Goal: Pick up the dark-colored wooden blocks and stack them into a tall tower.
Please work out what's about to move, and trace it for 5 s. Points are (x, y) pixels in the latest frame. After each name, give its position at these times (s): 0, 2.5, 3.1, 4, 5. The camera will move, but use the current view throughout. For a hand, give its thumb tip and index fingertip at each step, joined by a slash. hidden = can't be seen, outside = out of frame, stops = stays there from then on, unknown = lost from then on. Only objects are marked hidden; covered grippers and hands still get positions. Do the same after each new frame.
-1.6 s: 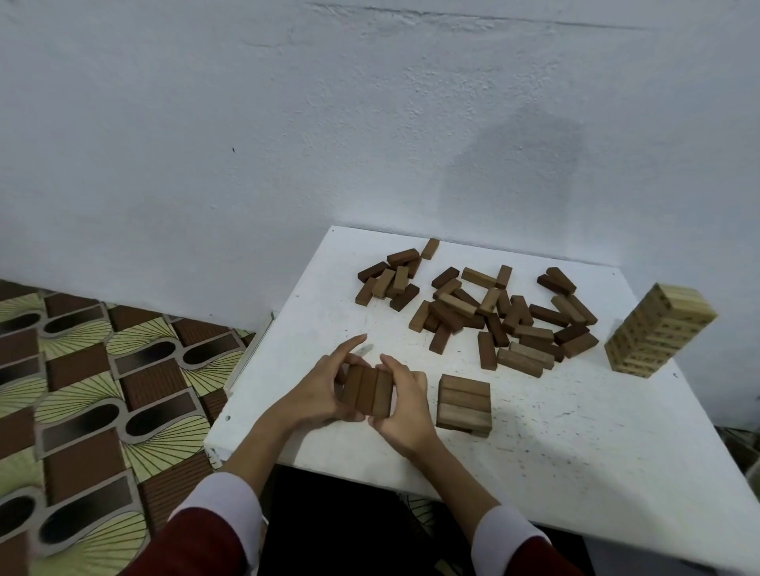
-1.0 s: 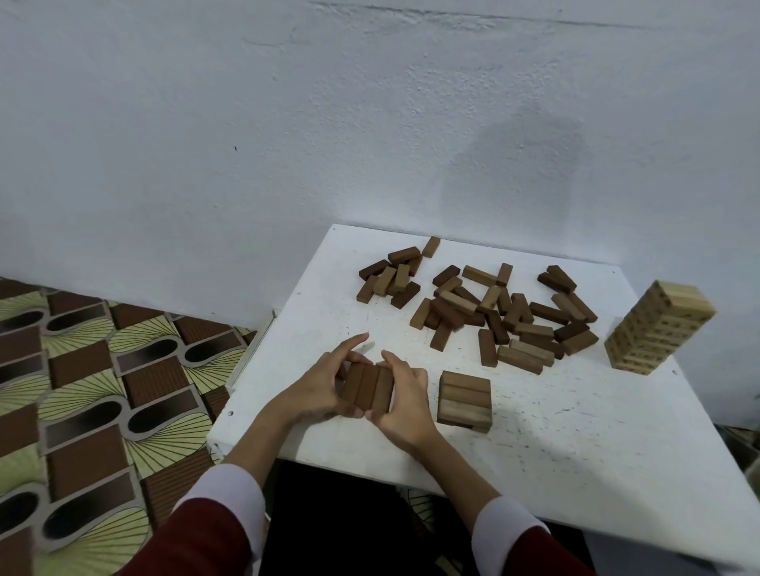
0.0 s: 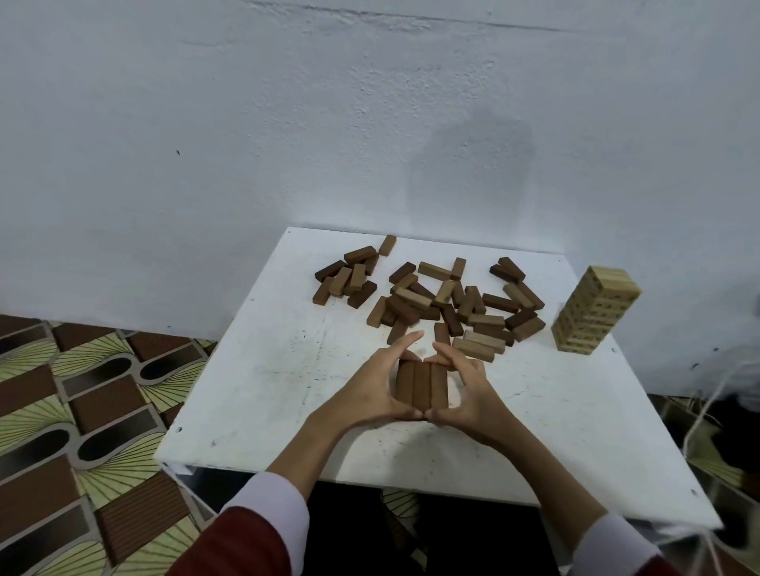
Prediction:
left hand: (429, 413)/(423, 329) (407, 373)/(405, 352) (411, 430)/(405, 338) (418, 424)/(414, 336) (392, 343)/(397, 316)
right hand: (417, 412)/(432, 341) (459, 361)/(441, 348) (424, 428)/(447, 343) (418, 423)/(436, 340) (455, 347)/(438, 337)

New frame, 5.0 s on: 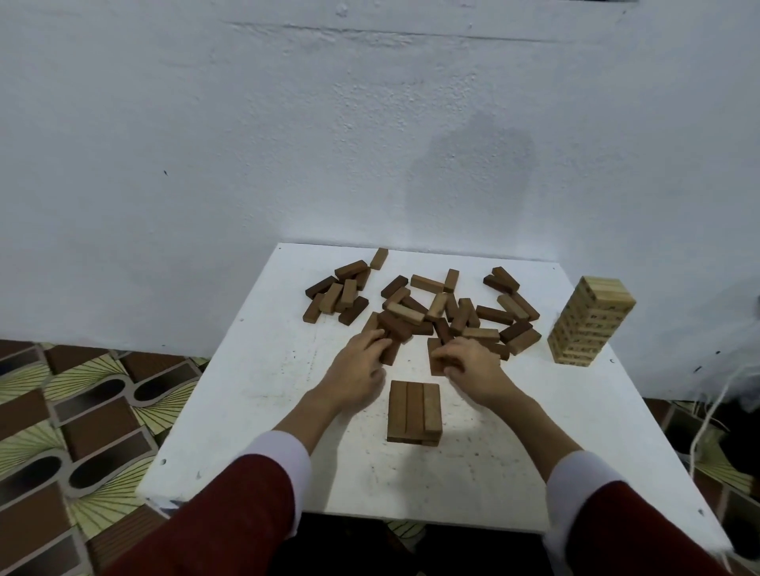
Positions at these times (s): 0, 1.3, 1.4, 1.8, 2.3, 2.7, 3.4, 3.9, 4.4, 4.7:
row of three mixed brown wooden blocks: hidden (337, 367) (338, 369) (336, 375) (338, 375) (356, 358) (415, 399) stops
left hand: (384, 362)/(388, 333) (337, 394)/(336, 351) (333, 396)/(331, 344) (339, 400)/(334, 337) (342, 400)/(331, 337) (363, 383)/(348, 316) (420, 431)/(416, 347) (416, 437)/(410, 348) (424, 417)/(397, 347) (381, 380)/(389, 371)
right hand: (449, 364)/(431, 353) (380, 350)/(361, 337) (375, 358)/(357, 342) (370, 366)/(357, 351) (364, 370)/(357, 348) (372, 377)/(368, 319) (415, 428)/(416, 358) (415, 436)/(418, 359) (411, 415)/(427, 356) (456, 388)/(428, 369)

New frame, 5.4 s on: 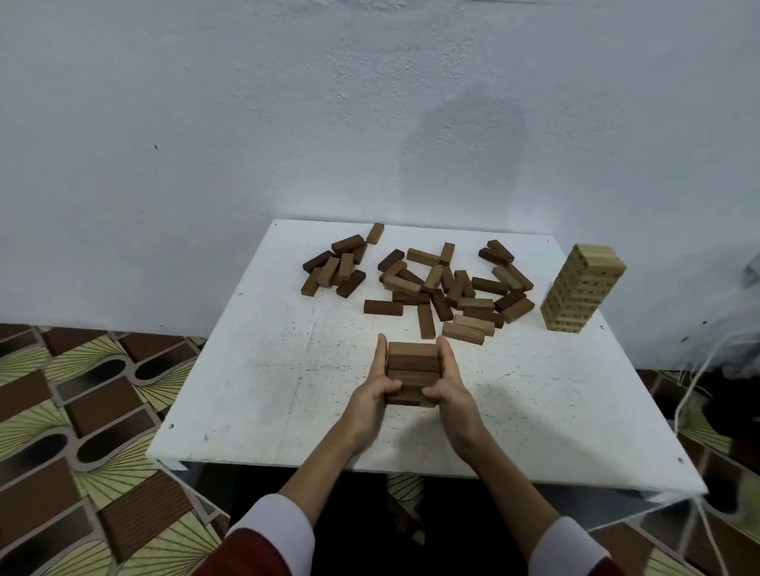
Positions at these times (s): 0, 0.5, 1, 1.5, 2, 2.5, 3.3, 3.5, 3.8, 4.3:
left hand: (403, 384)/(388, 338) (400, 398)/(388, 337) (401, 396)/(387, 336) (394, 392)/(388, 338) (384, 351)/(391, 343) (379, 351)/(391, 335) (383, 351)/(392, 336) (382, 351)/(392, 336) (380, 352)/(391, 336) (370, 345)/(386, 331)
right hand: (424, 391)/(431, 334) (423, 390)/(436, 337) (424, 388)/(436, 337) (424, 389)/(435, 337) (448, 359)/(440, 337) (425, 397)/(436, 339) (432, 383)/(439, 338) (432, 384)/(439, 339) (432, 384)/(438, 339) (440, 393)/(444, 343)

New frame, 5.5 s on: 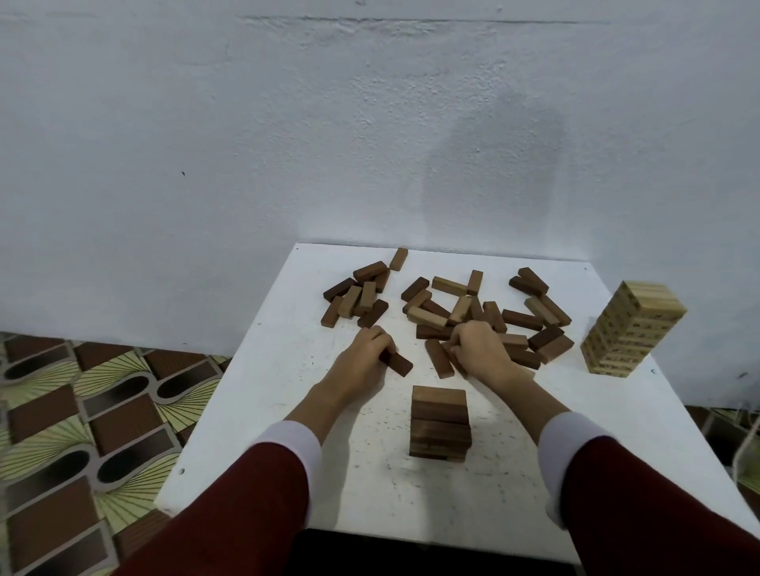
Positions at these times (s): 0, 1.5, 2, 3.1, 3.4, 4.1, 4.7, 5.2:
row of three wooden blocks, two brown and one dark: (397, 362) (323, 394) (317, 409) (314, 414) (341, 399) (442, 410) stops
left hand: (385, 358)/(395, 349) (340, 389)/(304, 359) (316, 444)/(316, 365) (312, 450)/(318, 367) (344, 432)/(337, 342) (450, 442)/(438, 347) (449, 445)/(432, 348) (434, 382)/(415, 349)
right hand: (456, 341)/(455, 343) (338, 421)/(335, 383) (320, 443)/(337, 374) (311, 438)/(323, 369) (343, 424)/(348, 341) (440, 431)/(447, 355) (439, 441)/(448, 356) (440, 416)/(462, 357)

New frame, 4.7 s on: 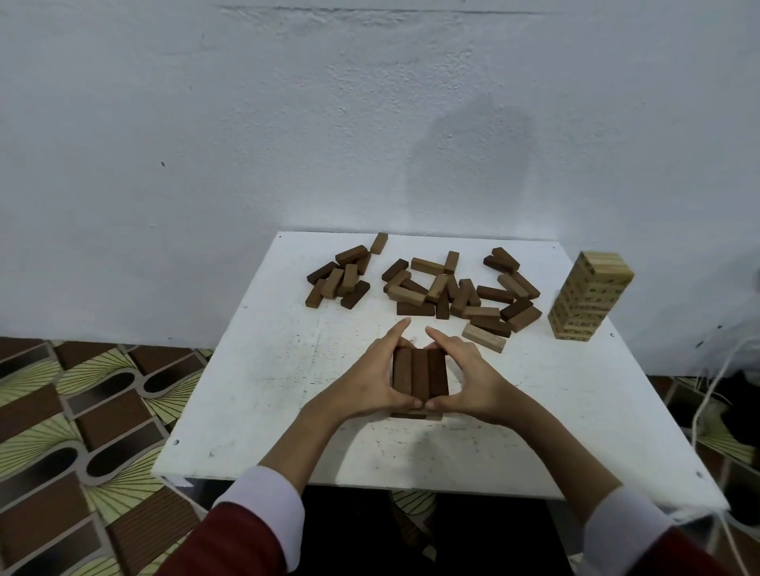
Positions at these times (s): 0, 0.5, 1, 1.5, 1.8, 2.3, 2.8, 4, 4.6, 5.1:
row of three wooden blocks, two dark and one tan: hidden hidden hidden hidden hidden hidden hidden (330, 340) (313, 360) (316, 362)
left hand: (426, 403)/(410, 318) (410, 344)/(393, 319) (375, 353)/(393, 337) (377, 353)/(390, 336) (377, 353)/(390, 336) (359, 330)/(362, 315) (361, 322)/(355, 294) (346, 353)/(337, 341) (313, 377)/(314, 365) (285, 377)/(313, 367)
right hand: (417, 399)/(424, 324) (416, 374)/(437, 324) (459, 359)/(441, 339) (459, 359)/(444, 339) (459, 358)/(444, 340) (454, 335)/(450, 321) (431, 310)/(415, 305) (386, 295)/(370, 292) (335, 360)/(324, 356) (332, 376)/(331, 350)

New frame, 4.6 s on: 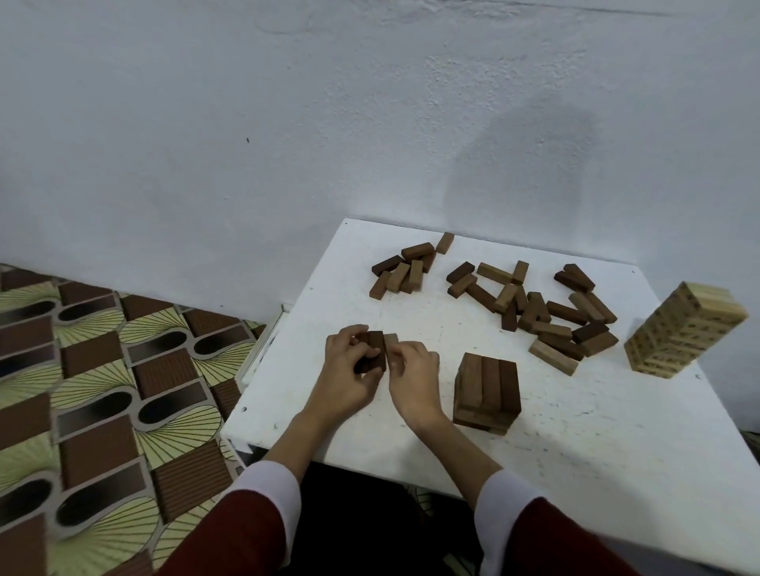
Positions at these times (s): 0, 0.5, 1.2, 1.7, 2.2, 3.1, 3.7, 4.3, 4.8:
row of three wooden blocks, two dark and one tan: (376, 352) (379, 354) (381, 365) (384, 370) (385, 370) (385, 370) (384, 370) (383, 370) (379, 346)
left hand: (374, 369)/(377, 357) (348, 364)/(376, 359) (361, 387)/(377, 328) (391, 394)/(384, 330) (396, 393)/(384, 330) (396, 393)/(383, 329) (398, 393)/(383, 330) (381, 397)/(367, 333) (381, 378)/(357, 311)
right hand: (399, 356)/(387, 349) (395, 370)/(395, 345) (419, 396)/(397, 339) (418, 393)/(408, 338) (410, 383)/(405, 342) (406, 380)/(407, 348) (417, 384)/(406, 341) (391, 395)/(403, 337) (383, 371)/(394, 307)

